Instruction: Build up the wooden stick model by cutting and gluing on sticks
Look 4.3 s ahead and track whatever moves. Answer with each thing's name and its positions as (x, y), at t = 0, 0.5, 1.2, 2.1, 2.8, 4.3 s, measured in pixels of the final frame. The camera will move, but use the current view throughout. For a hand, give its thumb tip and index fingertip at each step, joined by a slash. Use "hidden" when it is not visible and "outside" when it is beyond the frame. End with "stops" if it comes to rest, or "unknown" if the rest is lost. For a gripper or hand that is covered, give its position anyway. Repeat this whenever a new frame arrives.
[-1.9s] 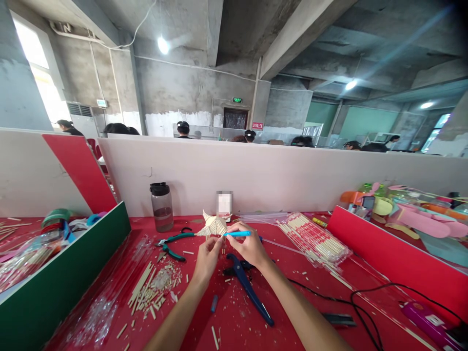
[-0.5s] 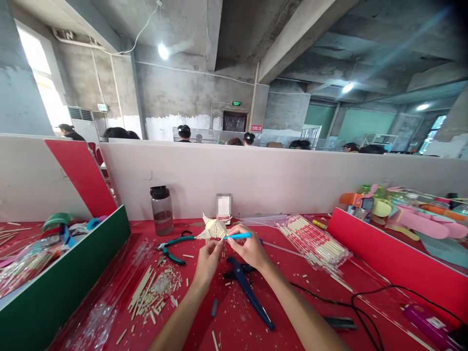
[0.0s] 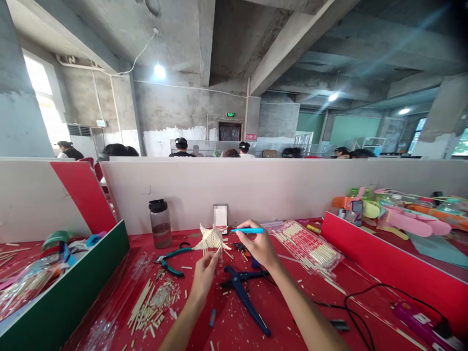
light blue marker pen: (249, 231) (239, 277) (228, 295) (225, 298) (221, 293) (207, 330)
translucent blue pen cap: (213, 318) (213, 318) (210, 326) (207, 318) (213, 306) (209, 347)
short wooden stick: (218, 251) (197, 290) (215, 304) (209, 297) stops
left hand: (220, 253)/(221, 263) (201, 295)/(197, 308) (218, 309)/(211, 318) (211, 304)/(206, 313) (211, 303)/(206, 312) (212, 303)/(210, 318)
right hand: (239, 231)/(238, 232) (232, 279)/(233, 282) (225, 297)/(226, 306) (223, 295)/(220, 301) (220, 292)/(214, 298) (213, 291)/(210, 290)

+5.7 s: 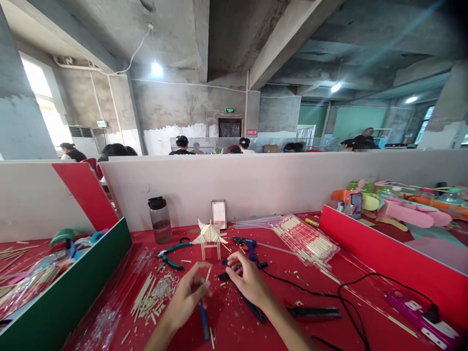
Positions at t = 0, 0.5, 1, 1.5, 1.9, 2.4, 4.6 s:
short wooden stick: (208, 274) (206, 274) (200, 270) (197, 268) (198, 266) (201, 269) (201, 277)
dark blue long-handled cutter: (247, 298) (239, 280) (228, 271) (230, 258) (225, 260) (220, 262) hidden
left hand: (213, 280)/(213, 269) (209, 279)/(210, 266) (204, 275)/(205, 264) (199, 272)/(200, 261) (200, 271)/(201, 259) (203, 274)/(205, 261) (206, 277)/(208, 264)
right hand: (227, 267)/(228, 264) (236, 288)/(238, 263) (233, 280)/(232, 261) (240, 267)/(233, 252) (235, 267)/(231, 262) (227, 276)/(226, 275) unknown

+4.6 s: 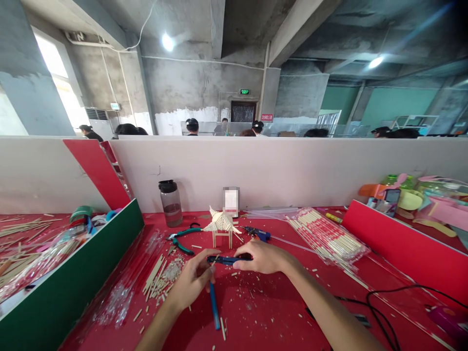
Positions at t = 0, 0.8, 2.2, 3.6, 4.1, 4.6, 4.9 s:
dark blue long-handled cutter: hidden (231, 260) (233, 261) (232, 270) (247, 266) (244, 272) (245, 276)
left hand: (217, 266)/(219, 252) (213, 267)/(217, 251) (213, 270)/(221, 253) (209, 273)/(224, 266) (214, 273)/(227, 268) (223, 281)/(231, 280) (226, 265)/(231, 266)

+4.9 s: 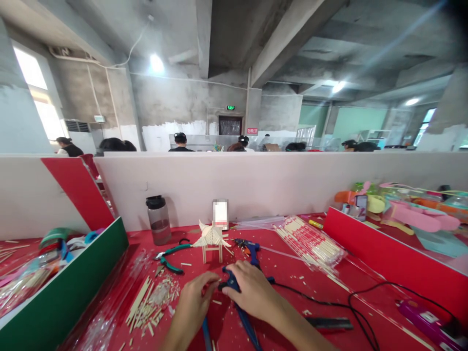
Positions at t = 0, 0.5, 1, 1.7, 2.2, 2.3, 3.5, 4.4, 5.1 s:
left hand: (217, 282)/(222, 282) (225, 243)/(225, 248) (224, 249)/(227, 257) (223, 245)/(225, 253) stops
right hand: (226, 287)/(227, 271) (227, 239)/(226, 242) (226, 241)/(223, 245) (228, 244)/(222, 236) stops

